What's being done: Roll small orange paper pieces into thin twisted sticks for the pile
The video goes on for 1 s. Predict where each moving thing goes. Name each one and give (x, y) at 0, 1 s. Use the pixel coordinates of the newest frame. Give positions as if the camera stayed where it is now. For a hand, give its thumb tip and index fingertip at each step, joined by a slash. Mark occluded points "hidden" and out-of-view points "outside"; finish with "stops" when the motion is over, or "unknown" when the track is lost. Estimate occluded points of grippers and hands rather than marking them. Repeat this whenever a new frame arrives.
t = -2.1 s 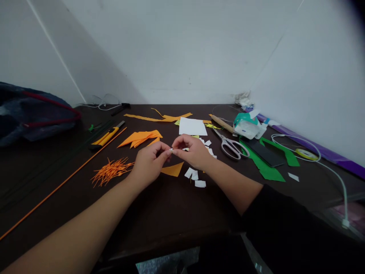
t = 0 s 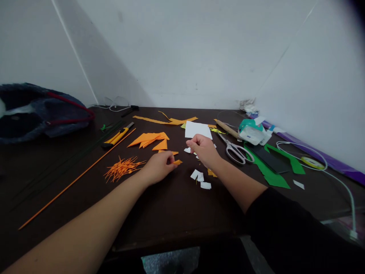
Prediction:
orange paper triangle: (177, 162) (170, 148)
left hand: (177, 166)/(172, 166) (177, 153)/(172, 142)
right hand: (188, 143)/(192, 148) (176, 154)/(177, 153)

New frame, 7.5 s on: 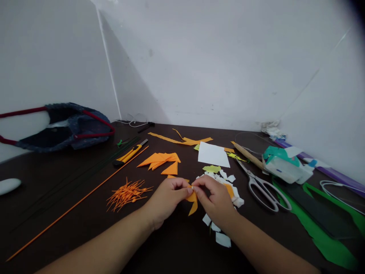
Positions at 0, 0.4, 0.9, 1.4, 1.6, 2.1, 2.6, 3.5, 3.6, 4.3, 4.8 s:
left hand: (193, 190)/(192, 197) (197, 192)/(194, 196) (195, 193)/(195, 199) (195, 191)/(198, 199) (197, 192)/(199, 200) (194, 192)/(195, 201) (195, 190)/(196, 199) (194, 191)/(195, 199) (193, 189)/(195, 200) (191, 193)/(189, 203) (194, 201)/(196, 204)
right hand: (197, 188)/(194, 190) (197, 190)/(196, 190) (201, 191)/(190, 192) (197, 189)/(196, 176) (196, 190)/(194, 183) (197, 193)/(197, 192) (198, 192)/(196, 194) (195, 191)/(189, 192) (196, 191)/(190, 192) (196, 191)/(192, 194) (198, 199)/(198, 197)

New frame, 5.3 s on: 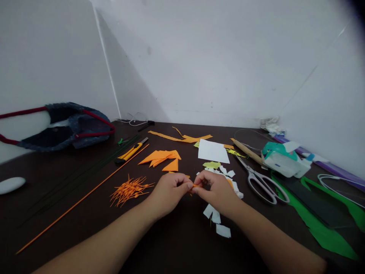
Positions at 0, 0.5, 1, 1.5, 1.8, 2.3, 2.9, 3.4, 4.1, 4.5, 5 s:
orange paper triangle: (194, 186) (194, 188) (191, 184) (191, 186) (192, 185) (193, 185) (195, 179) (193, 184) (192, 184) (193, 188) (195, 184)
left hand: (192, 184)/(192, 193) (191, 181)/(192, 190) (194, 186)/(192, 192) (195, 190)/(193, 194) (193, 186)/(191, 190) (194, 192)/(193, 188) (191, 182)/(188, 188) (192, 181)/(194, 186) (190, 185)/(192, 188) (196, 186)/(195, 196) (194, 184)/(195, 190)
right hand: (197, 190)/(197, 188) (197, 182)/(187, 178) (198, 186)/(194, 188) (197, 192)/(198, 188) (195, 191)/(194, 181) (198, 186)/(196, 185) (211, 171)/(209, 168) (199, 185)/(193, 184) (197, 185)/(196, 185) (198, 186)/(193, 190) (197, 186)/(195, 189)

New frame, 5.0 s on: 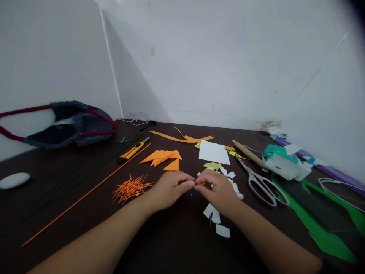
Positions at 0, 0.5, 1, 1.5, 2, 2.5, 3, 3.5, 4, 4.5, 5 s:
orange paper triangle: (196, 183) (190, 185) (192, 184) (194, 180) (197, 178) (202, 184) (203, 184) (203, 182) (206, 182) (203, 181) (202, 181)
left hand: (195, 184)/(196, 189) (190, 187)/(188, 190) (194, 186)/(191, 189) (192, 183)/(187, 186) (198, 182)/(196, 189) (205, 187)/(206, 196) (204, 187)/(206, 198) (204, 188)/(206, 200) (204, 191)/(208, 203) (199, 189)/(203, 200) (197, 187)/(199, 195)
right hand: (198, 186)/(196, 188) (196, 187)/(194, 188) (197, 185)/(196, 186) (200, 180)/(200, 181) (202, 182)/(194, 170) (202, 177)/(210, 183) (203, 178)/(200, 180) (203, 176)/(200, 177) (203, 177)/(210, 181) (203, 173)/(211, 182) (202, 171)/(211, 183)

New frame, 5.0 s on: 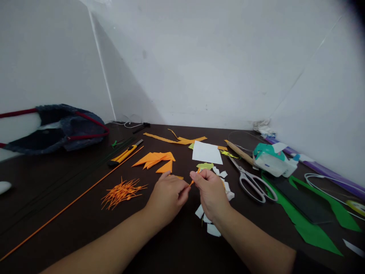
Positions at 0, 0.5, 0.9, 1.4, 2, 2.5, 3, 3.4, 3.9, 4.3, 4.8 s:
orange paper triangle: (193, 182) (193, 182) (191, 184) (188, 184) (191, 182) (187, 191) (186, 186) (188, 186) (189, 194) (185, 196) (187, 188)
left hand: (188, 188)/(190, 196) (188, 187)/(188, 194) (187, 189)/(185, 196) (188, 194)/(180, 191) (191, 184)/(194, 193) (190, 183)/(192, 191) (190, 187)/(184, 192) (194, 191)/(186, 190) (190, 184)/(189, 195) (191, 187)/(183, 192) (193, 192)/(183, 192)
right hand: (192, 172)/(201, 183) (195, 172)/(203, 183) (192, 173)/(200, 184) (190, 175)/(195, 184) (189, 179)/(195, 185) (189, 178)/(191, 183) (187, 179)/(188, 182) (190, 179)/(189, 183) (190, 178)/(189, 183) (188, 180)/(186, 182) (188, 184)/(189, 185)

